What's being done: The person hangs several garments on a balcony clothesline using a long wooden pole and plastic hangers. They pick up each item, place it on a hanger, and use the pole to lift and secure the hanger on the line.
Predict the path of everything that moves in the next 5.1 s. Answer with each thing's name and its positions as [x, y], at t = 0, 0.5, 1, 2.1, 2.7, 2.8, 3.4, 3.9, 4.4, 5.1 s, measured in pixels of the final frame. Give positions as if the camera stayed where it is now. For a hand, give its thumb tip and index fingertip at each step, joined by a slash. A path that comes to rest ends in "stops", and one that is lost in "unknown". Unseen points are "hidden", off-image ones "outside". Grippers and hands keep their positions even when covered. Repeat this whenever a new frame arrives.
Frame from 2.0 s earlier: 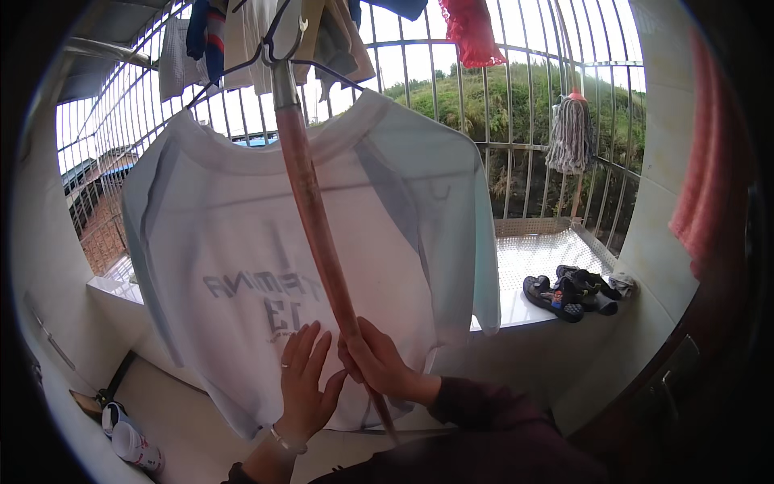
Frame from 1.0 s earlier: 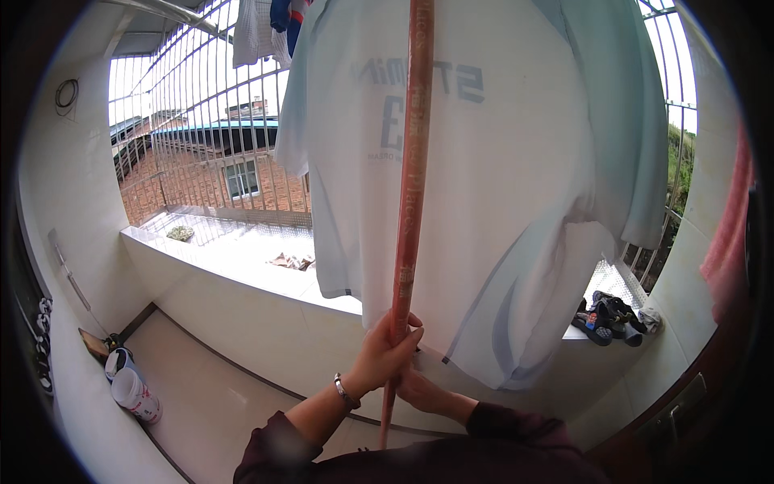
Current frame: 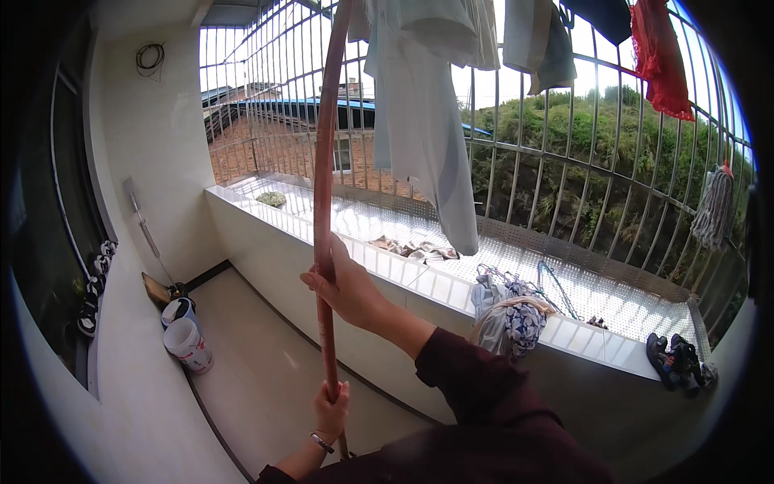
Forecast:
long reddish wooden pole: [322, 218] [312, 194] [324, 168] [348, 121] [351, 125] [352, 122] [365, 147] [388, 193] [408, 247] [636, 375]
white and pale blue jersey on a hanger: [417, 103] [358, 83] [339, 76] [355, 73] [374, 87] [374, 87] [453, 51] stops
left hand: [346, 384]/[340, 390] [334, 315]/[330, 315] [335, 294]/[324, 285] [350, 191]/[345, 174] [356, 194]/[352, 176] [356, 199]/[353, 180] [364, 231]/[365, 217] [375, 205]/[390, 202] [447, 337]/[446, 335] [555, 383]/[564, 379]
right hand: [305, 274]/[319, 250] [307, 268]/[315, 232] [311, 195]/[324, 169] [341, 126]/[351, 109] [342, 127]/[354, 110] [344, 132]/[360, 113] [349, 168]/[367, 150] [378, 281]/[387, 279] [425, 343]/[453, 329] [585, 396]/[595, 401]

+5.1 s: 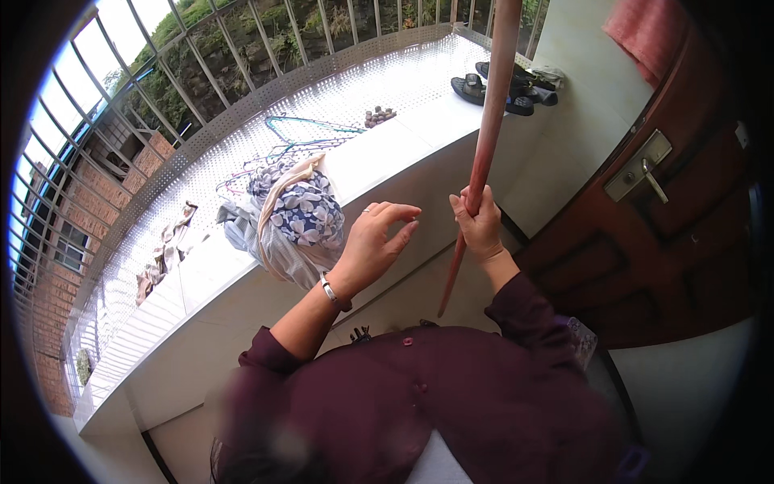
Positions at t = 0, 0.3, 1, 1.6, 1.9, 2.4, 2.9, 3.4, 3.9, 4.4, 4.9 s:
long reddish wooden pole: [489, 133] [521, 124] outside outside outside hidden hidden hidden outside hidden hidden
left hand: [411, 227]/[415, 213] [434, 192]/[437, 184] [469, 191]/[458, 166] [372, 179]/[358, 174] [370, 212]/[339, 202] [316, 219]/[299, 217] [377, 172]/[310, 152] [368, 163]/[304, 131] [375, 138]/[305, 98] [340, 221]/[277, 207] [279, 262]/[208, 254]
right hand: [453, 197]/[468, 191] [483, 191]/[492, 194] [447, 86]/[440, 71] [294, 89]/[287, 57] outside [112, 146]/[124, 40] [144, 10]/outside outside outside [121, 43]/outside unknown

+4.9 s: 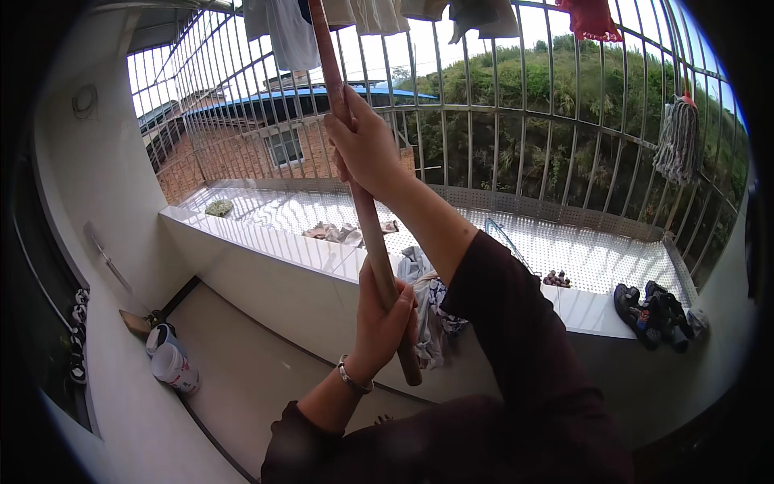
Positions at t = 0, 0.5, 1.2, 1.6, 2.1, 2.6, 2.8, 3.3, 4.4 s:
long reddish wooden pole: [337, 97] [371, 83] [384, 93] [415, 122] [448, 110] [482, 149] [483, 160] [523, 221] [661, 342]
left hand: [407, 290]/[383, 255] [418, 256]/[401, 224] [441, 291]/[425, 256] [447, 296]/[432, 256] [462, 305]/[452, 268] [470, 206]/[444, 182] [492, 209]/[478, 185] [516, 358]/[515, 341] [566, 358]/[575, 352]
right hand: [329, 121]/[341, 94] [364, 97]/[379, 75] [390, 125]/[403, 100] [407, 122]/[416, 102] [439, 136]/[456, 105] [470, 190]/[487, 160] [470, 286]/[476, 270] [501, 257]/[525, 218] [605, 401]/[611, 403]

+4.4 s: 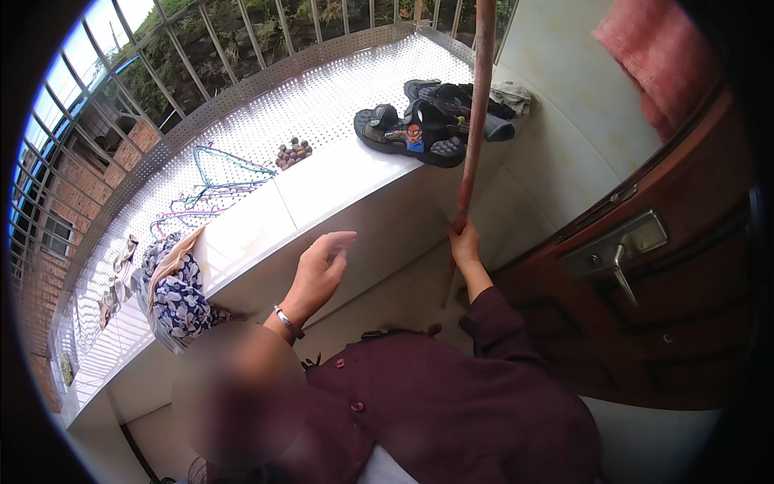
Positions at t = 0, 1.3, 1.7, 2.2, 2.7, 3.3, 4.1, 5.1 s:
long reddish wooden pole: [475, 133] [516, 119] stops
navy and white floral shorts: [181, 296] [181, 296] [180, 286] [170, 249] [207, 195] [234, 157] [248, 242] [303, 347]
thin beige garment: [167, 269] [204, 345] [217, 362] [252, 336] [236, 351] [240, 326] [249, 329] [243, 310]
left hand: [343, 250]/[351, 234] [190, 282]/[187, 286] [249, 317]/[237, 295] [237, 327]/[228, 318] [211, 294]/[209, 279] [196, 282]/[195, 276] [213, 303]/[207, 303] [224, 276]/[217, 265]
right hand: [448, 226]/[457, 223] [191, 286]/[183, 271] [192, 294]/[184, 269] [169, 188]/[164, 186] [244, 64]/[227, 65] outside [211, 217]/[209, 205] [260, 336]/[258, 321]

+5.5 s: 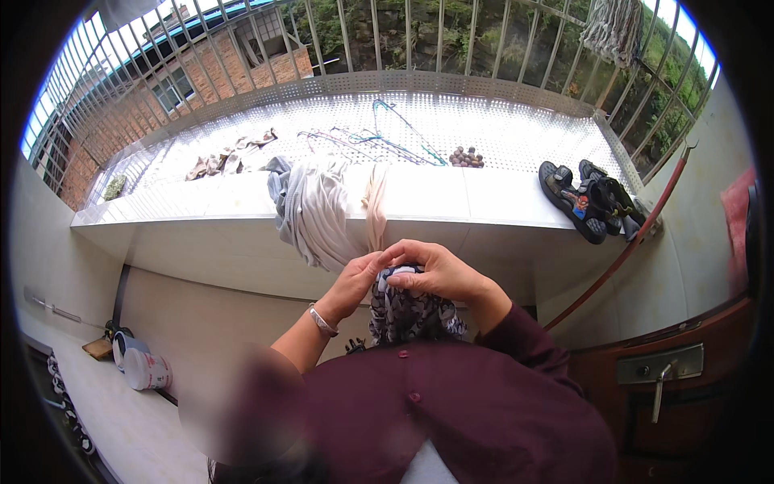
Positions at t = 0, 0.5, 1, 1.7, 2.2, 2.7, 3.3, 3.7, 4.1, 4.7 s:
navy and white floral shorts: [409, 309] [380, 294] [356, 308] [307, 354] [275, 350] [261, 319] [338, 258] [370, 210] [370, 204] [354, 215]
light blue plastic hanger: hidden hidden hidden hidden hidden hidden hidden [348, 146] [335, 138] [322, 87]
left hand: [390, 267]/[396, 262] [370, 288]/[358, 289] [305, 287]/[294, 288] [240, 391]/[249, 395] [227, 369]/[226, 357] [190, 350]/[196, 342] [258, 252]/[258, 234] [330, 179]/[333, 166] [330, 183]/[336, 171] [305, 202]/[297, 187]
right hand: [391, 278]/[382, 264] [404, 307]/[390, 281] [385, 281]/[383, 268] [340, 310]/[353, 301] [310, 291]/[308, 268] [329, 221]/[332, 223] [369, 183]/[375, 185] [375, 177]/[367, 163] [362, 170]/[364, 158] [351, 118]/[328, 105]

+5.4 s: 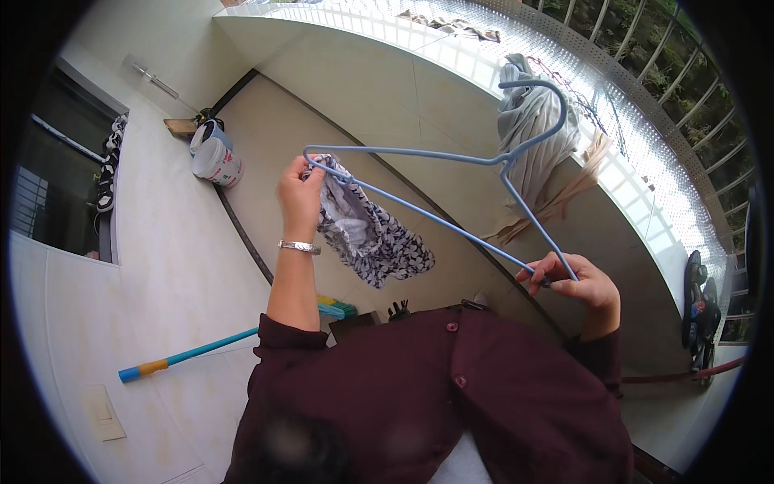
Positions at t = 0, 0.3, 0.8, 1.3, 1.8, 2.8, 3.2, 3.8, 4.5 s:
navy and white floral shorts: [369, 232] [295, 236] [350, 267] [394, 237] [368, 249] [413, 250] [481, 252] [482, 264] [461, 288]
light blue plastic hanger: [466, 194] [392, 217] [395, 220] [465, 157] [356, 175] [407, 215] [446, 220] [471, 239] [442, 270]
thin beige garment: [578, 181] [578, 181] [578, 181] [578, 181] [578, 181] [578, 181] [578, 181] [615, 171] [454, 183]
left hand: [321, 165]/[320, 161] [269, 191]/[264, 185] [305, 208]/[299, 206] [385, 166]/[360, 171] [291, 205]/[280, 207] [348, 227]/[336, 222] [437, 205]/[425, 212] [462, 220]/[447, 224] [459, 230]/[446, 219]
right hand: [557, 289]/[537, 279] [510, 275]/[495, 275] [494, 250]/[483, 251] [444, 235]/[446, 235] [447, 163]/[445, 161] [445, 209]/[446, 203] [520, 182]/[526, 181] [674, 134]/[672, 127] [474, 151]/[447, 140]

